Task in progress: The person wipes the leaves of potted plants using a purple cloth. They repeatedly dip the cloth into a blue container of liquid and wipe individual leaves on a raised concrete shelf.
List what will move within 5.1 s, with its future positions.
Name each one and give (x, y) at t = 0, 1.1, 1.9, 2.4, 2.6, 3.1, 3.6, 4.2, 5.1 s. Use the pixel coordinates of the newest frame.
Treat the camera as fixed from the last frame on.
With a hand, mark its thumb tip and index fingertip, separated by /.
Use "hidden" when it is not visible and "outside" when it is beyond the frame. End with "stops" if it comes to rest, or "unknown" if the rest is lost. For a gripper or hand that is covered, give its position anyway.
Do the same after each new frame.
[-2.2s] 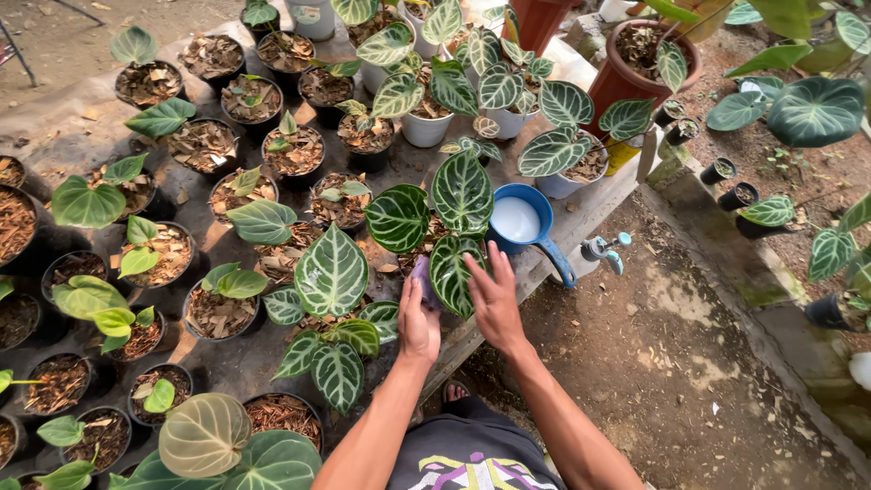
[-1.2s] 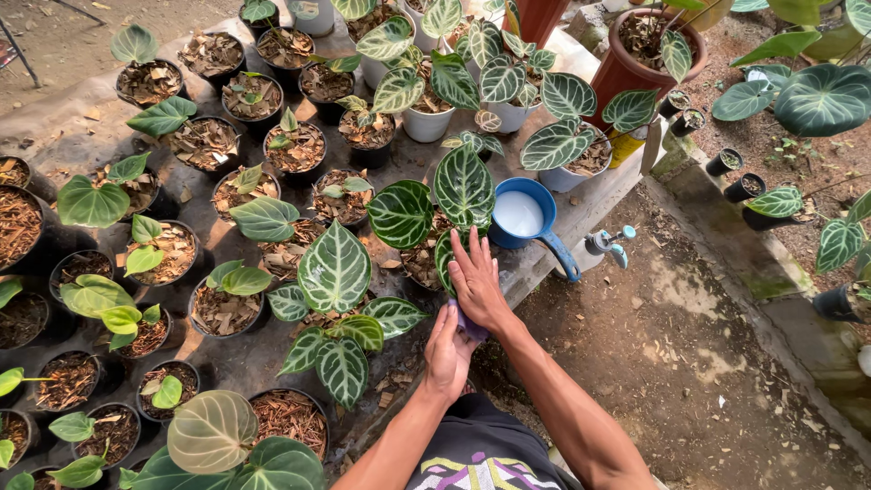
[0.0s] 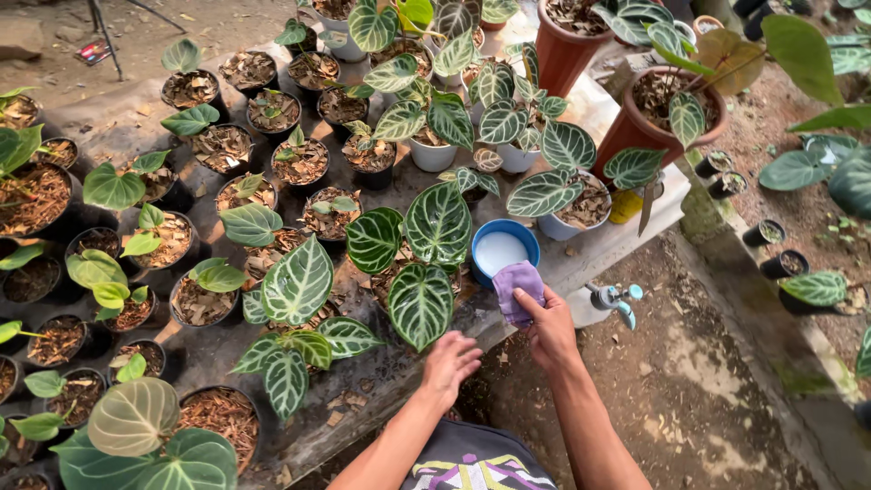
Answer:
purple cloth: (517, 290) (478, 284) (479, 324) (457, 268) (447, 272) (487, 261) (522, 251) (465, 279) (450, 271)
left hand: (463, 337)/(465, 329) (378, 295)/(370, 291) (430, 306)/(435, 302) (442, 274)/(432, 269) (444, 275)/(436, 263) (442, 286)/(435, 279) (449, 291)/(443, 282) (441, 290)/(441, 280) (442, 291)/(436, 272)
right hand: (519, 292)/(518, 281) (480, 281)/(473, 273) (479, 322)/(475, 317) (465, 271)/(463, 258) (463, 275)/(454, 265) (520, 252)/(513, 247) (516, 247)/(506, 238) (462, 279)/(455, 274) (450, 275)/(439, 267)

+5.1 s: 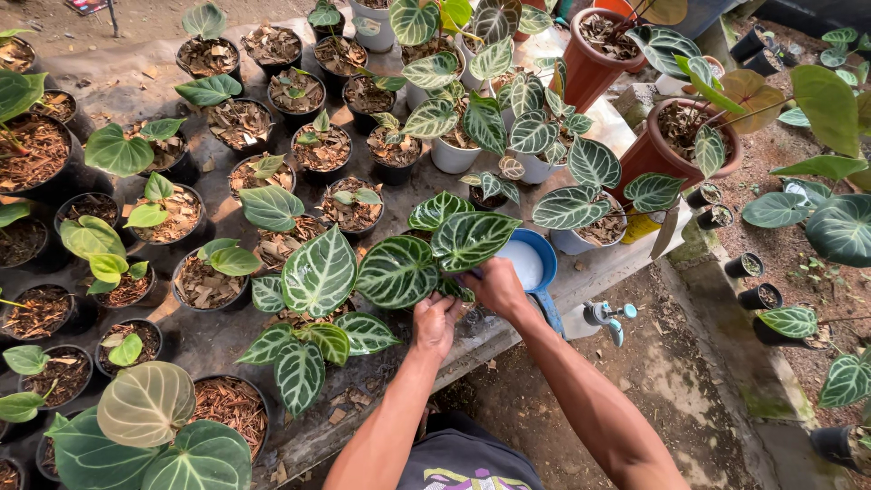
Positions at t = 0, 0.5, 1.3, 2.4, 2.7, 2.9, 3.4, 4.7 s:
purple cloth: (464, 276) (450, 276) (447, 282) (454, 283) (462, 288) (464, 278) (474, 300) (476, 316)
left hand: (453, 295)/(446, 275) (451, 299)/(449, 275) (420, 278)/(440, 272) (446, 285)/(443, 269) stops
right hand: (464, 280)/(453, 271) (452, 283)/(447, 271) (447, 289)/(444, 272) (457, 280)/(457, 270) (461, 289)/(455, 273) (459, 272)/(458, 262) (468, 300)/(466, 290) (483, 322)/(479, 296)

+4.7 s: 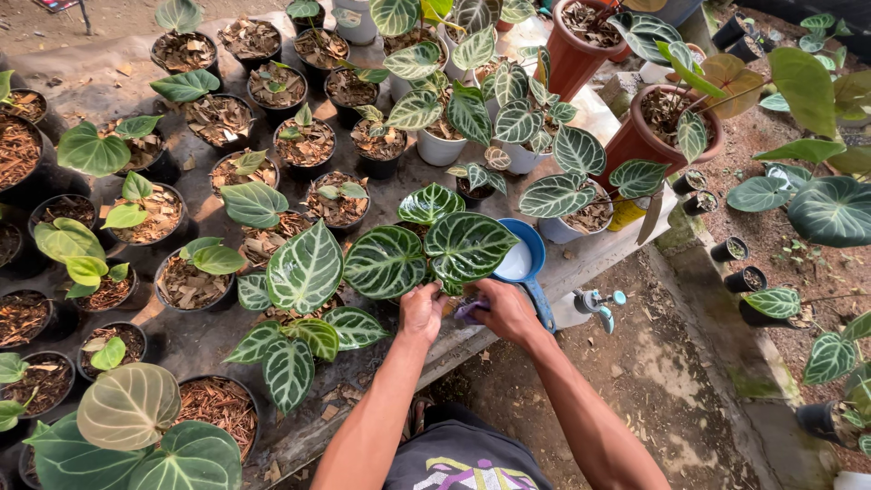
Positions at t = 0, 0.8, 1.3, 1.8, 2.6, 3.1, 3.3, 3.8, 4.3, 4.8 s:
purple cloth: (468, 310) (462, 316) (470, 297) (440, 279) (492, 285) (461, 289) (455, 288) (455, 299) (459, 302) (475, 304)
left hand: (439, 278)/(434, 265) (437, 279)/(431, 263) (437, 281)/(432, 266) (421, 271)/(428, 262) (453, 314)/(446, 306) (438, 286)/(440, 268) (440, 289)/(441, 263) (441, 311)/(442, 271) (438, 314)/(441, 264) (438, 304)/(438, 275)
right hand: (475, 316)/(470, 290) (462, 319)/(457, 286) (467, 298)/(466, 287) (448, 283)/(445, 265) (490, 277)/(487, 266) (458, 260)/(449, 259) (448, 256)/(441, 252) (453, 267)/(447, 265) (461, 278)/(452, 281) (483, 289)/(467, 294)

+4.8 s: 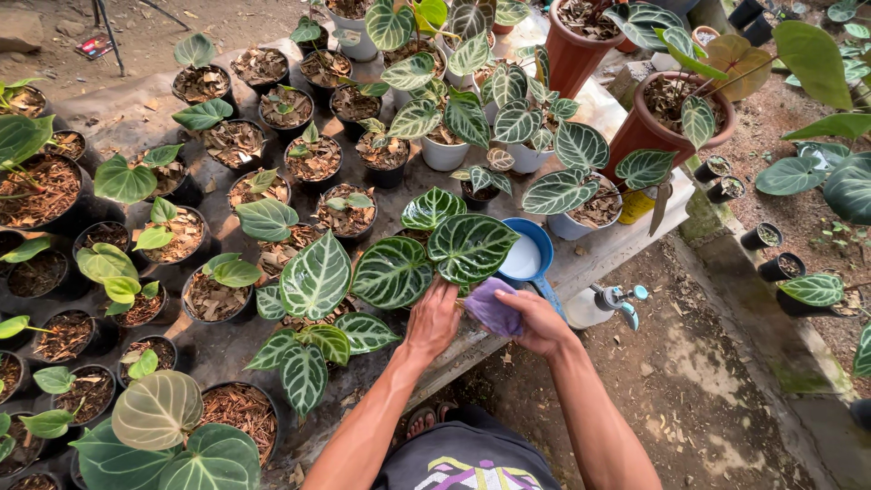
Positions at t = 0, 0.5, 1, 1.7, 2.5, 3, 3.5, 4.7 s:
purple cloth: (493, 306) (497, 288) (475, 288) (480, 309) (429, 330) (428, 302) (440, 292) (456, 306)
left hand: (457, 309)/(455, 280) (463, 311)/(454, 282) (482, 301)/(451, 263) (476, 304)/(454, 262) (423, 320)/(428, 322) (421, 289)/(428, 284) (424, 274)/(431, 268) (463, 308)/(469, 292)
right hand: (499, 291)/(485, 297) (499, 260)/(487, 256) (467, 256)/(461, 258) (485, 293)/(473, 302) (454, 300)/(452, 280) (447, 278)/(442, 271) (458, 285)/(442, 268) (459, 257)/(443, 260)

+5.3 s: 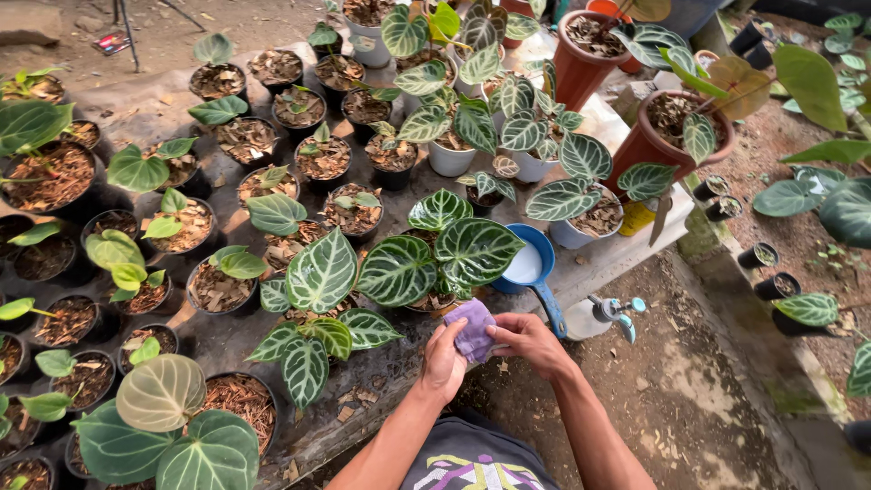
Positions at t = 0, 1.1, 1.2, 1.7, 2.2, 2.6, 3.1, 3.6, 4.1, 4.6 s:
purple cloth: (471, 329) (476, 340) (476, 340) (491, 331) (540, 298) stops
black pot with glossy white-veined plant: (437, 256) (437, 256) (437, 256) (437, 256) (437, 256) (437, 256) (430, 261) (436, 264) (468, 230) (480, 232)
left hand: (460, 320)/(469, 312) (466, 331)/(478, 323) (466, 332)/(477, 325) (467, 338)/(476, 330) (453, 347)/(464, 341) (416, 366)/(425, 372) (407, 355)/(420, 351) (410, 331)/(417, 323) (416, 252)/(407, 229) (431, 259)/(428, 238)
right hand: (488, 329)/(479, 323) (519, 353)/(522, 339) (514, 353)/(515, 338) (508, 337)/(502, 332) (558, 308)/(560, 309) (510, 321)/(512, 311) (456, 269)/(452, 273) (475, 268)/(468, 273) (522, 237)/(515, 244) (550, 242)/(543, 250)

